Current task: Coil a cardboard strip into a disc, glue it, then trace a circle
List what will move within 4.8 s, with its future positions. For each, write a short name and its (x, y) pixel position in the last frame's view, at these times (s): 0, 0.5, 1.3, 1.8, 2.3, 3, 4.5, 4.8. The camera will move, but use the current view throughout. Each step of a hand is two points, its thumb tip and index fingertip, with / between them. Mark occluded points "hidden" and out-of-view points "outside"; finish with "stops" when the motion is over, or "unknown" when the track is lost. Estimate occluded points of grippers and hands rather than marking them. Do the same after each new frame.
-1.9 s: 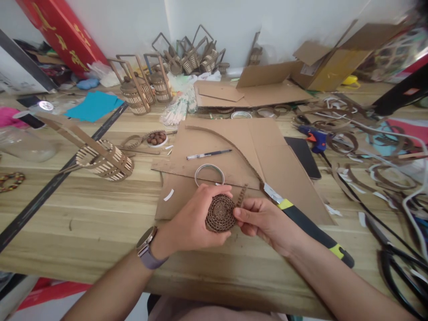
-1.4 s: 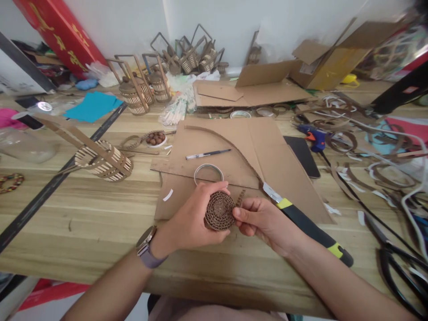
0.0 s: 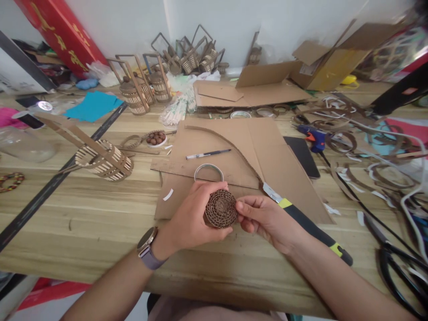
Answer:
coiled cardboard disc: (221, 209) (221, 206) (226, 214) (206, 187) (213, 199) (221, 217) (228, 223) (221, 212)
thin roll of white tape: (209, 176) (209, 176) (209, 176) (209, 176) (208, 178) (221, 181) (224, 180) (215, 175)
small piece of white tape: hidden hidden hidden hidden hidden hidden (246, 189) (280, 167)
left hand: (226, 224)/(228, 187) (225, 216)/(229, 189) (241, 237)/(238, 195) (217, 199)/(212, 173) (222, 217)/(221, 178) (221, 232)/(230, 200) (229, 239)/(238, 206) (225, 225)/(229, 195)
right hand: (233, 204)/(238, 217) (227, 204)/(235, 216) (224, 221)/(246, 224) (230, 193)/(224, 193) (225, 188)/(219, 186) (250, 185)/(241, 182) (250, 187)/(247, 191) (276, 167)/(274, 170)

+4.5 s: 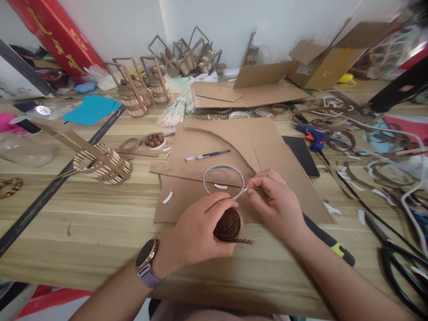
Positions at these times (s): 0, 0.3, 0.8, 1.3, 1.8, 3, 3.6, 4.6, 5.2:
coiled cardboard disc: (228, 225) (221, 214) (222, 210) (222, 212) (223, 211) (222, 214) (224, 214) (219, 205) (218, 204)
thin roll of white tape: (223, 182) (214, 177) (205, 180) stops
small piece of white tape: (245, 190) (279, 168) (241, 206) (237, 211) (236, 205) (232, 202) (234, 208) (228, 201) (227, 198)
left hand: (230, 241)/(238, 208) (225, 228)/(229, 197) (232, 229)/(227, 193) (236, 232)/(228, 193) (236, 232)/(229, 193) (237, 235)/(230, 195) (241, 239)/(232, 196) (223, 218)/(223, 186) (223, 213)/(219, 185)
right hand: (249, 188)/(247, 193) (275, 168)/(274, 170) (245, 205)/(243, 204) (239, 207)/(240, 209) (235, 211)/(237, 208) (231, 212)/(232, 211) (236, 215)/(226, 198) (239, 206)/(237, 208) (235, 207)/(231, 209)

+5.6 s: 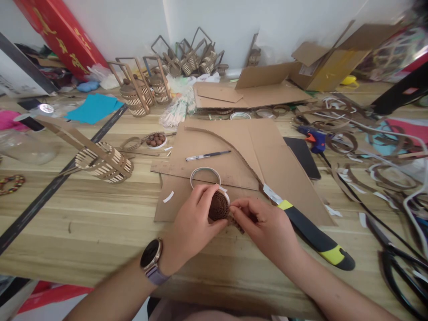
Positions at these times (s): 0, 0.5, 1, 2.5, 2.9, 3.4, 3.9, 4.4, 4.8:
coiled cardboard disc: (218, 206) (219, 207) (218, 205) (221, 208) (218, 206) (224, 211) (227, 215) (229, 218) (225, 214)
small piece of white tape: (227, 199) (228, 199) (226, 197) (319, 222) stops
left hand: (223, 214)/(221, 187) (221, 217)/(222, 190) (220, 213)/(220, 188) (226, 219)/(223, 190) (224, 216)/(221, 188) (229, 222)/(229, 192) (230, 227)/(234, 195) (227, 224)/(236, 198) (236, 228)/(233, 196)
right hand: (233, 207)/(231, 212) (234, 208)/(232, 215) (235, 207)/(231, 210) (374, 166)/(361, 159) (255, 220)/(254, 222) (250, 211)/(247, 218) (245, 211)/(245, 219) (242, 213)/(249, 222) (248, 193)/(247, 196)

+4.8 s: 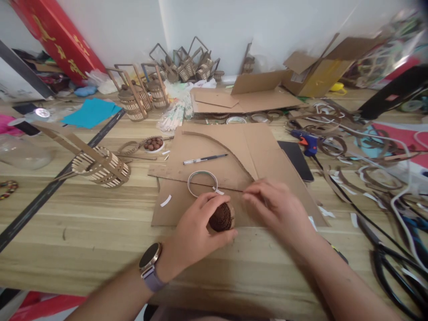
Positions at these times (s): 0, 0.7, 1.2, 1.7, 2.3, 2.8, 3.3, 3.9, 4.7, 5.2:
coiled cardboard disc: (221, 217) (223, 218) (224, 220) (220, 212) (224, 217) (220, 220) (217, 219) (217, 220) (220, 217) (221, 231)
long cardboard strip: (228, 149) (222, 117) (298, 129) (277, 153) (262, 164) (264, 168) (257, 171) (241, 164) (251, 168) (253, 175)
left hand: (233, 230)/(229, 199) (234, 233)/(232, 201) (236, 237)/(228, 197) (224, 226)/(234, 197) (225, 235)/(238, 201) (241, 230)/(237, 205) (228, 227)/(226, 201) (223, 225)/(225, 202) (240, 244)/(222, 192) (231, 251)/(233, 206)
right hand: (244, 195)/(243, 198) (264, 176)/(255, 171) (267, 180)/(268, 165) (245, 211)/(248, 206) (236, 215)/(242, 207) (232, 218)/(239, 212) (235, 212)/(238, 209) (223, 213)/(239, 233) (230, 208)/(239, 226) (233, 221)/(245, 236)

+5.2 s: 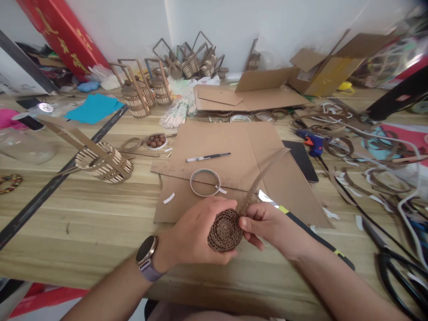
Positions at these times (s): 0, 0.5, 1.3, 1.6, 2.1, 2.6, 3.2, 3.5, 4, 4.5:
coiled cardboard disc: (225, 230) (224, 217) (227, 223) (226, 221) (227, 232) (226, 218) (227, 235) (227, 227) (225, 224) (230, 234)
long cardboard strip: (260, 175) (259, 170) (247, 166) (254, 170) (251, 168) (256, 173) (253, 181) (252, 176) (255, 183) (253, 178)
left hand: (234, 250)/(237, 205) (237, 237)/(231, 193) (235, 246)/(238, 197) (234, 235)/(234, 195) (232, 253)/(243, 208) (232, 231)/(234, 193) (229, 255)/(244, 214) (229, 252)/(240, 202) (227, 243)/(240, 201) (228, 256)/(248, 209)
right hand: (237, 220)/(248, 235) (236, 208)/(245, 225) (238, 215)/(247, 228) (237, 215)/(247, 231) (238, 222)/(251, 234) (235, 210)/(245, 226) (239, 229)/(253, 240) (237, 221)/(251, 233) (235, 224)/(251, 237) (237, 222)/(253, 232)

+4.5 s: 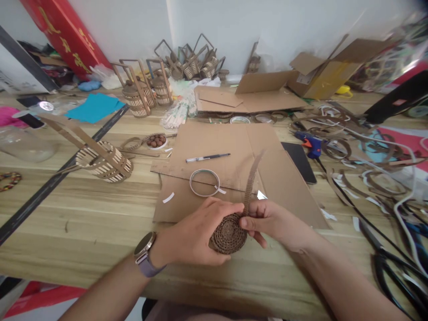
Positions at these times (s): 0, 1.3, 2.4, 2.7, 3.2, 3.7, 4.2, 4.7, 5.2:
coiled cardboard disc: (229, 234) (226, 226) (217, 209) (203, 194) (197, 189) (221, 232) (222, 233) (218, 221) (223, 228)
long cardboard strip: (251, 178) (274, 170) (285, 187) (249, 148) (241, 126) (320, 239) (319, 256) (317, 223) (322, 239)
thin roll of white tape: (205, 183) (205, 183) (205, 183) (205, 183) (205, 179) (222, 184) (226, 189) (218, 180) (222, 188)
left hand: (227, 255)/(247, 209) (231, 235)/(242, 204) (216, 215)/(222, 190) (209, 201)/(204, 176) (206, 198)/(201, 170) (223, 249)/(232, 215) (223, 249)/(235, 215) (220, 232)/(227, 202) (225, 242)/(231, 210)
right hand: (236, 221)/(252, 232) (235, 221)/(255, 237) (223, 211)/(226, 214) (231, 201)/(225, 198) (206, 195)/(203, 194) (242, 192)/(231, 196) (250, 187)/(249, 169) (257, 184)/(254, 177) (249, 187)/(236, 185)

